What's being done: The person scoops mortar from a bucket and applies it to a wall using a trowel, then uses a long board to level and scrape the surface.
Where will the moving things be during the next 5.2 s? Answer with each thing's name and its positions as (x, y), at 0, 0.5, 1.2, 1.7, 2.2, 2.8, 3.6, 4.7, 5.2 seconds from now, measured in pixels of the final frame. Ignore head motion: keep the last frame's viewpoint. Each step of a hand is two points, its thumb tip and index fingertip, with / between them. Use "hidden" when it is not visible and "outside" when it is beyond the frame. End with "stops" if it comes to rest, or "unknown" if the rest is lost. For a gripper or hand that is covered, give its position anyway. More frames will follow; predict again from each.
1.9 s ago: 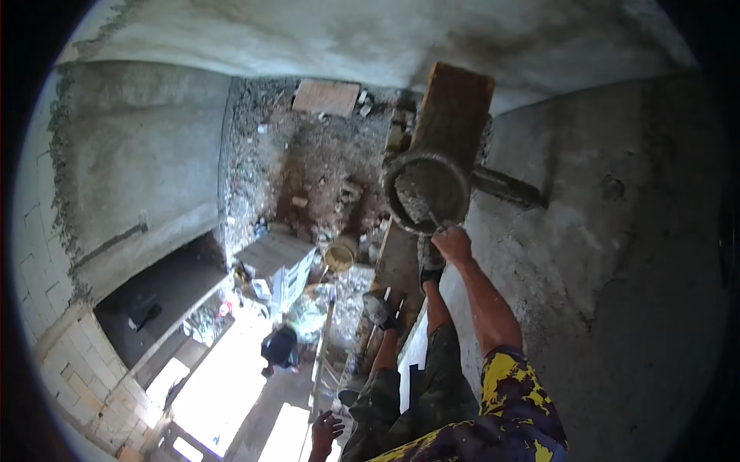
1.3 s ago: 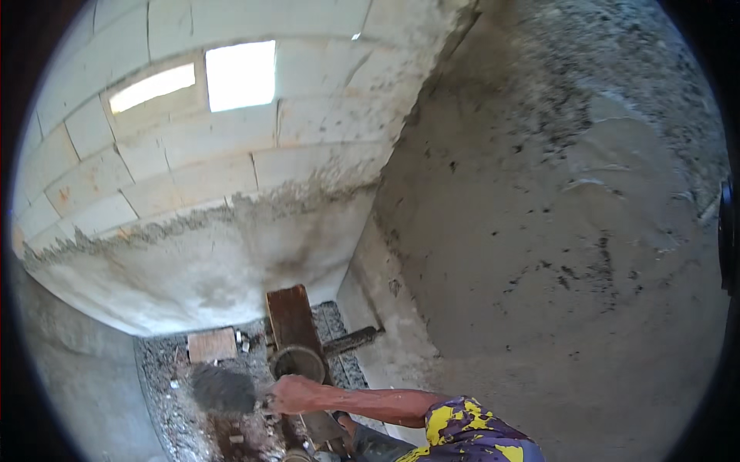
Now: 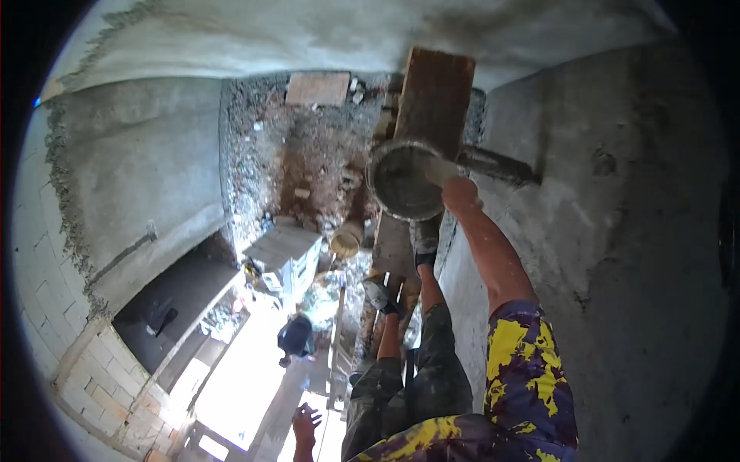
metal trowel with wooden handle: (437, 172) (407, 194) (391, 206) hidden (599, 432) hidden hidden hidden hidden
left hand: (309, 404)/(308, 400) (338, 400)/(338, 394) (310, 377)/(309, 368) (261, 335)/(264, 320) (273, 312)/(273, 302) (299, 309)/(306, 304) (300, 321)/(307, 319) (296, 317)/(296, 306) (266, 310)/(269, 298)
right hand: (440, 190)/(444, 190) (400, 216)/(408, 216) (416, 244)/(422, 241) unknown

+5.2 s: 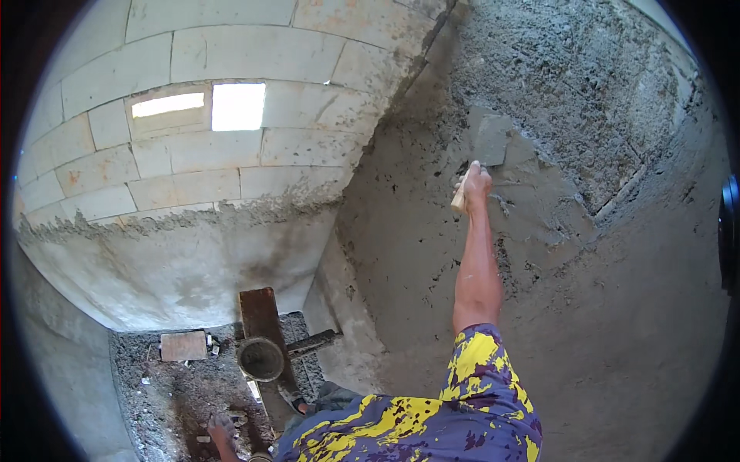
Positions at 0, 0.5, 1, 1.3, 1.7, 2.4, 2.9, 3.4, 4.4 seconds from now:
metal trowel with wooden handle: (487, 150) (491, 167) (561, 245) (493, 230) (408, 415) (384, 414) (351, 346) (332, 371) (308, 359)
left hand: (216, 414)/(216, 410) (224, 427)/(225, 425) (219, 430)/(221, 428) (215, 441)/(218, 439) outside/(242, 461) (222, 417)/(221, 413) (242, 461)/outside (246, 392)/(241, 392) (256, 368)/(252, 369)
right hand: (478, 159)/(469, 168) (483, 178)/(480, 190) (541, 248)/(528, 253) (480, 232)/(470, 243) (407, 423)/(408, 418) (379, 427)/(386, 432) (343, 354)/(346, 365) (335, 391)/(341, 391) (319, 371)/(325, 370)

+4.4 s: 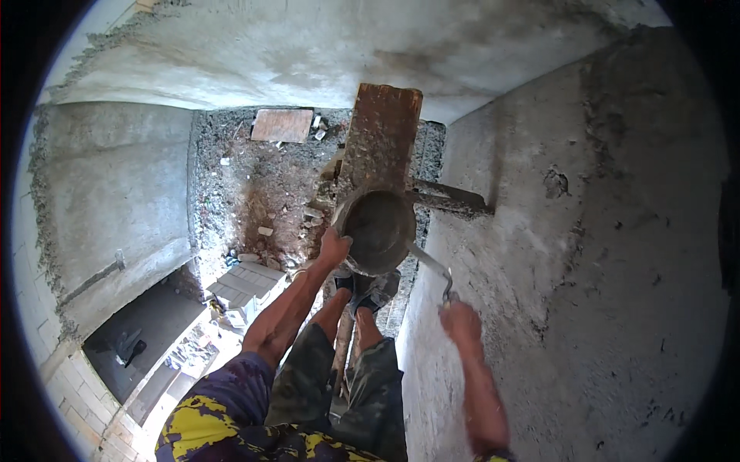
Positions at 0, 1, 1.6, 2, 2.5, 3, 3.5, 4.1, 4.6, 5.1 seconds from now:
metal trowel with wooden handle: (431, 264) (382, 354) (414, 424) (472, 424) outside hidden hidden (428, 438) hidden hidden
round mortar bucket: (375, 230) (396, 414) outside outside (276, 348) (168, 307) (250, 352) outside (203, 394) (179, 249)
left hand: (337, 231)/(331, 226) (327, 381)/(322, 348) (359, 423)/(350, 389) outside/(364, 420) (235, 334)/(223, 291) (166, 314)/(160, 289) (203, 314)/(194, 271) (379, 439)/(378, 390) (190, 353)/(194, 313) (167, 268)/(165, 256)
right hand: (434, 302)/(445, 300) (391, 394)/(396, 390) (393, 449)/(402, 425) outside/(476, 445) outside unknown

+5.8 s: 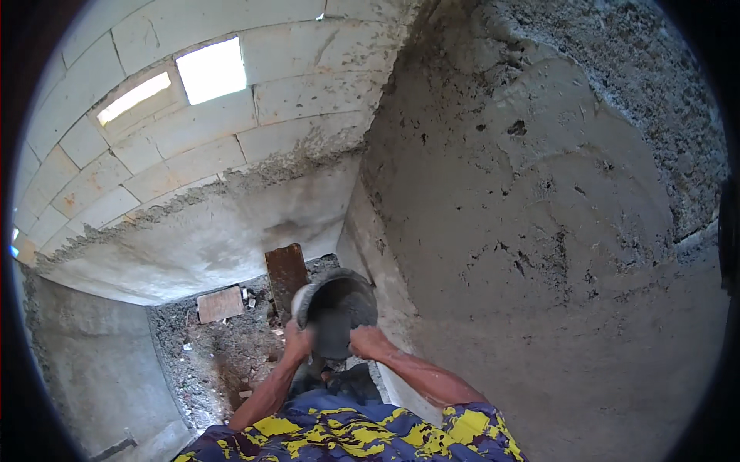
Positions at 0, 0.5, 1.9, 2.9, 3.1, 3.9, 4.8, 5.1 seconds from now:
metal trowel with wooden handle: (336, 333) (333, 313) (502, 77) (570, 204) (430, 238) (330, 306) (387, 173) (466, 199)
round mortar bucket: (336, 312) (310, 304) (262, 305) (239, 326) (251, 317) (310, 316) (258, 323) (241, 334)
left hand: (307, 325)/(304, 319) (288, 326)/(286, 313) (246, 327)/(244, 328) (225, 344)/(223, 347) (235, 337)/(228, 336) (287, 327)/(288, 317) (241, 340)/(232, 331) (222, 350)/(212, 348)
right hand: (354, 339)/(357, 336) (356, 336)/(367, 327) (502, 97)/(512, 115) (548, 227)/(541, 238) (429, 279)/(430, 292) (345, 333)/(353, 333) (419, 252)/(408, 255) (456, 239)/(452, 243)

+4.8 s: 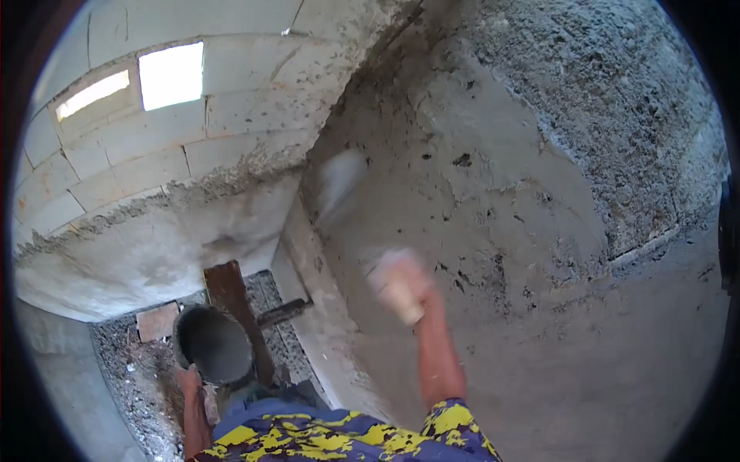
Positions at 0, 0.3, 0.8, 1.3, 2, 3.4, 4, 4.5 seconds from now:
metal trowel with wooden handle: (347, 202) (419, 228) (468, 241) (434, 205) (463, 204) (557, 278) (296, 334) (303, 371)
round mortar bucket: (214, 345) (196, 356) (208, 332) (219, 335) (212, 330) (213, 333) (297, 335) (299, 347)
left hand: (200, 363)/(189, 353) (179, 372)/(168, 370) (192, 353)/(181, 354) (197, 348)/(188, 349) (196, 344)/(189, 347) (194, 341)/(184, 336) (266, 344)/(267, 328) (270, 359)/(269, 345)
right hand: (377, 277)/(365, 280) (410, 264)/(406, 268) (448, 264)/(443, 268) (423, 238)/(422, 247) (456, 232)/(459, 240) (524, 298)/(513, 302) (319, 351)/(319, 352) (310, 382)/(315, 386)

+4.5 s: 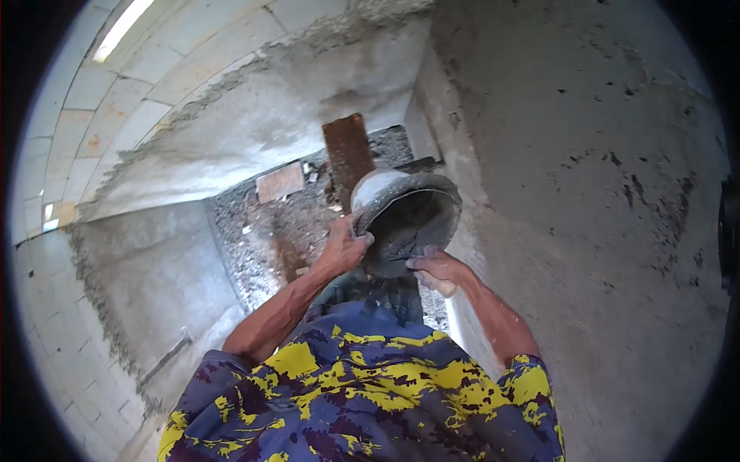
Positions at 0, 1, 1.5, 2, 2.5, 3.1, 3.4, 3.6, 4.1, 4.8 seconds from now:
metal trowel with wooden handle: (407, 248) (433, 247) (412, 251) (386, 242) (424, 246) (405, 203) (375, 184) (341, 160) outside (390, 146)
round mortar bucket: (405, 219) (428, 239) (404, 240) (382, 238) (404, 227) (387, 188) (347, 185) (316, 185) (265, 231) (334, 153)
left hand: (365, 232)/(368, 213) (387, 247)/(391, 226) (377, 250)/(374, 230) (353, 255)/(351, 238) (374, 246)/(370, 225) (352, 211)/(352, 192) (318, 208)/(316, 197) (293, 213)/(288, 212) (259, 246)/(253, 240) (307, 180)/(301, 167)
right hand: (411, 263)/(417, 268) (454, 264)/(434, 267) (433, 270)/(436, 270) (403, 269)/(409, 268) (433, 266)/(437, 262) (420, 242)/(434, 238) (392, 219)/(409, 213) (368, 193)/(378, 182) outside (419, 166)/(423, 164)

